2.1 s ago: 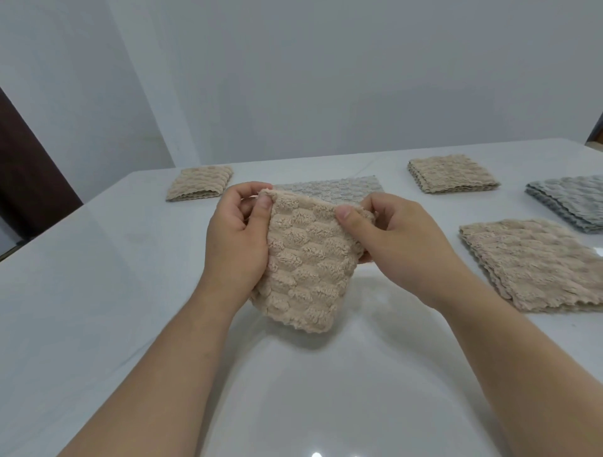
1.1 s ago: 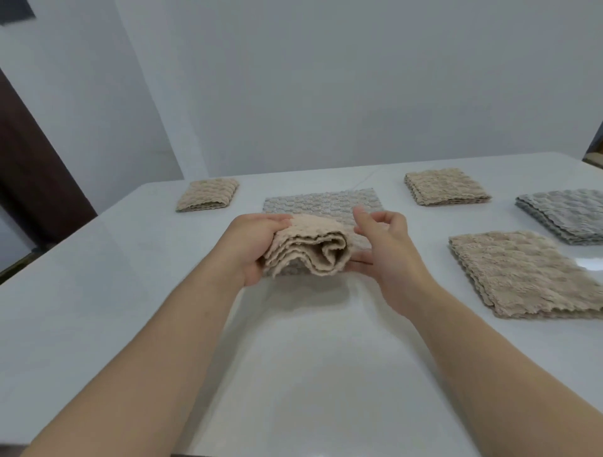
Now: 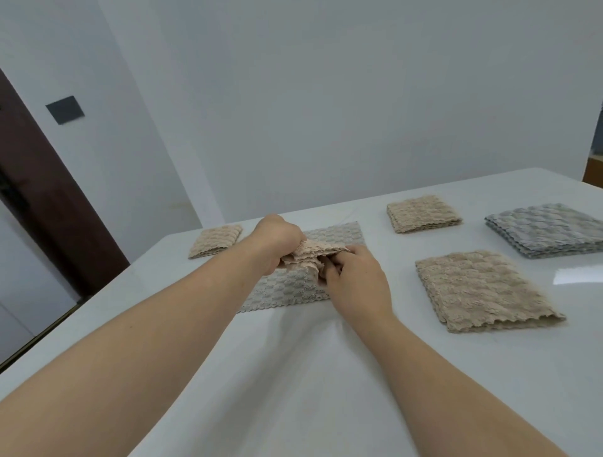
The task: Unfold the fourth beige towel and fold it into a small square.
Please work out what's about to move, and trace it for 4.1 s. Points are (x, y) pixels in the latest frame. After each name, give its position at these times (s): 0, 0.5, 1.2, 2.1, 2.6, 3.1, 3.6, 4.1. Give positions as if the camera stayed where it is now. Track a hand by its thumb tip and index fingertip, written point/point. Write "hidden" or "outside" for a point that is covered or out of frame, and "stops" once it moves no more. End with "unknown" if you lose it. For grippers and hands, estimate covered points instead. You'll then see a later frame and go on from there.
beige textured towel: (311, 254) (312, 257) (291, 253) (289, 252) (304, 290) (239, 292) (155, 300) (142, 306)
left hand: (296, 241)/(301, 245) (299, 243)/(304, 246) (261, 238)/(272, 240) (285, 229)/(300, 210) (286, 268)/(301, 251) (242, 280)/(245, 259) (164, 297)/(170, 278) (152, 285)/(158, 274)
right hand: (329, 260)/(322, 269) (330, 271)/(322, 272) (303, 276)/(313, 271) (342, 234)/(328, 251) (337, 255)/(341, 263) (273, 280)/(272, 265) (196, 302)/(195, 292) (173, 290)/(187, 271)

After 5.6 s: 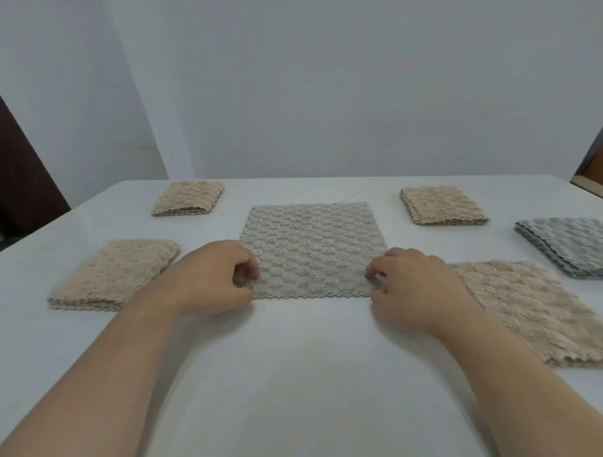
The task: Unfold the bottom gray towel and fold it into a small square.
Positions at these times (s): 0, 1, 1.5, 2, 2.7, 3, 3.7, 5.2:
light gray textured towel: (313, 248) (314, 252) (316, 250) (313, 256) (314, 264) (319, 274) (318, 290) (314, 281)
left hand: (248, 289)/(258, 278) (275, 279)/(267, 242) (264, 249)/(270, 248) (274, 264)/(273, 243) (278, 248)/(279, 237) (284, 253)/(278, 258) (250, 243)/(257, 226) (247, 234)/(247, 228)
right hand: (374, 279)/(365, 273) (372, 259)/(371, 235) (373, 256)/(375, 252) (349, 282)/(359, 241) (369, 251)/(375, 231) (365, 250)/(372, 238) (377, 247)/(384, 244) (393, 228)/(388, 225)

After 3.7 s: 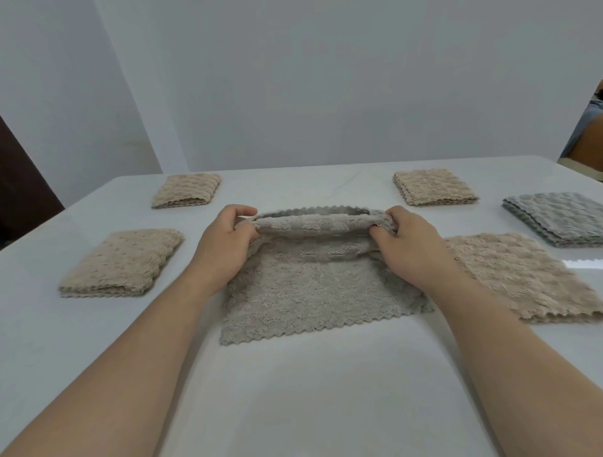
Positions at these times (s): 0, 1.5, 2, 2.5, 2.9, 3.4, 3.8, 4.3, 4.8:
left hand: (252, 226)/(258, 210) (249, 217)/(249, 211) (245, 235)/(254, 228) (255, 235)/(249, 243) (238, 273)/(250, 260) (240, 288)/(249, 275) (249, 306)/(247, 290) (249, 312)/(243, 299) (301, 240)/(298, 232)
right hand: (373, 224)/(379, 222) (388, 206)/(383, 203) (389, 218)/(378, 219) (385, 234)/(383, 241) (396, 256)/(371, 256) (400, 263)/(377, 266) (395, 277)/(379, 276) (399, 285)/(382, 274) (338, 246)/(337, 233)

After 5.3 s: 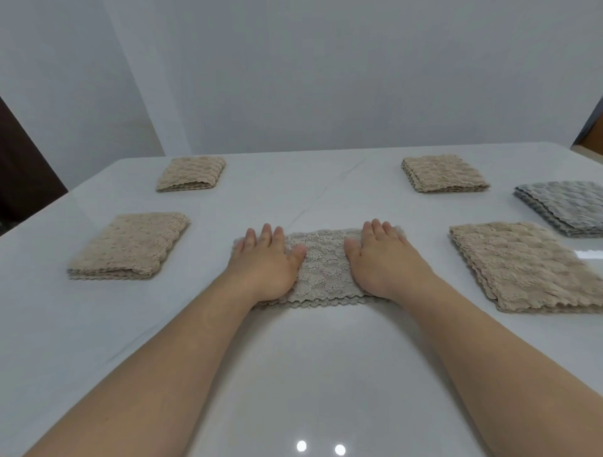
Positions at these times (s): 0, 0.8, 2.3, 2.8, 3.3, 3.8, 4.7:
light gray textured towel: (324, 267) (324, 267) (323, 226) (320, 235) (316, 230) (302, 223) (293, 275)
left hand: (300, 245)/(278, 225) (246, 228)/(247, 235) (306, 183)/(313, 184) (309, 184)/(321, 184) (311, 177)/(307, 180) (269, 157)/(272, 171) (297, 192)/(301, 207)
right hand: (350, 239)/(369, 220) (394, 227)/(392, 225) (339, 187)/(336, 178) (319, 199)/(332, 196) (341, 202)/(302, 200) (330, 202)/(340, 179) (317, 228)/(318, 245)

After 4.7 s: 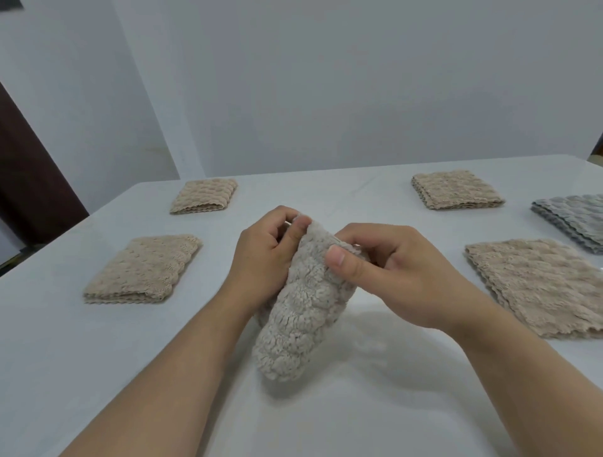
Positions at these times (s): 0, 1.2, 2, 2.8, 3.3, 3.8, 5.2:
light gray textured towel: (303, 300) (303, 283) (331, 273) (297, 243) (309, 251) (312, 252) (292, 236)
left hand: (307, 215)/(311, 229) (290, 213)/(297, 233) (305, 240)/(313, 232) (274, 227)/(282, 227) (291, 226)/(283, 218) (295, 236)/(287, 223) (265, 228)/(269, 215)
right hand: (327, 253)/(329, 270) (347, 233)/(346, 260) (374, 222)/(372, 220) (325, 260)/(312, 250) (346, 261)/(325, 254) (343, 252)/(343, 262) (342, 270)/(332, 252)

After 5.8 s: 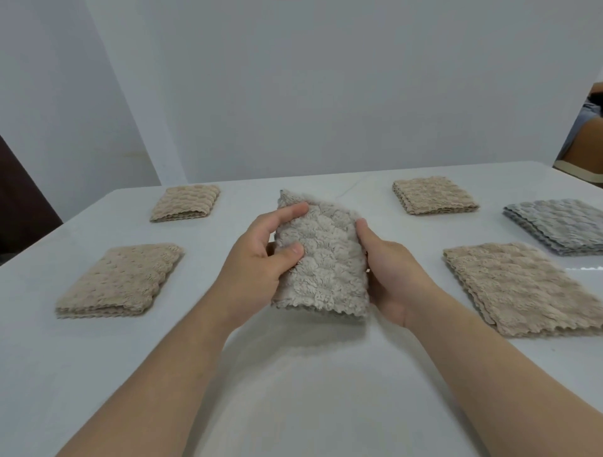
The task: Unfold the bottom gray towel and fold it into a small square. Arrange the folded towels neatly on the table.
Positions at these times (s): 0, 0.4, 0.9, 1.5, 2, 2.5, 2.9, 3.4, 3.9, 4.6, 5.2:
light gray textured towel: (322, 256) (329, 265) (320, 270) (320, 279) (334, 272) (299, 182) (147, 198) outside (49, 237) (80, 233) (72, 228)
left hand: (299, 246)/(306, 207) (300, 248)/(280, 223) (284, 219)/(281, 245) (277, 229)/(283, 253) (309, 252)/(318, 237) (260, 140)/(270, 142) (109, 169)/(136, 160) outside (11, 242)/(47, 220) (54, 243)/(76, 222) (83, 262)/(87, 271)
right hand: (356, 219)/(334, 246) (368, 215)/(369, 244) (354, 221)/(356, 243) (352, 232)/(358, 242) (361, 243)/(352, 231) (333, 144)/(325, 141) (190, 173)/(207, 165) outside/(46, 197) (57, 238)/(91, 219) (90, 233)/(115, 214) (160, 250)/(194, 257)

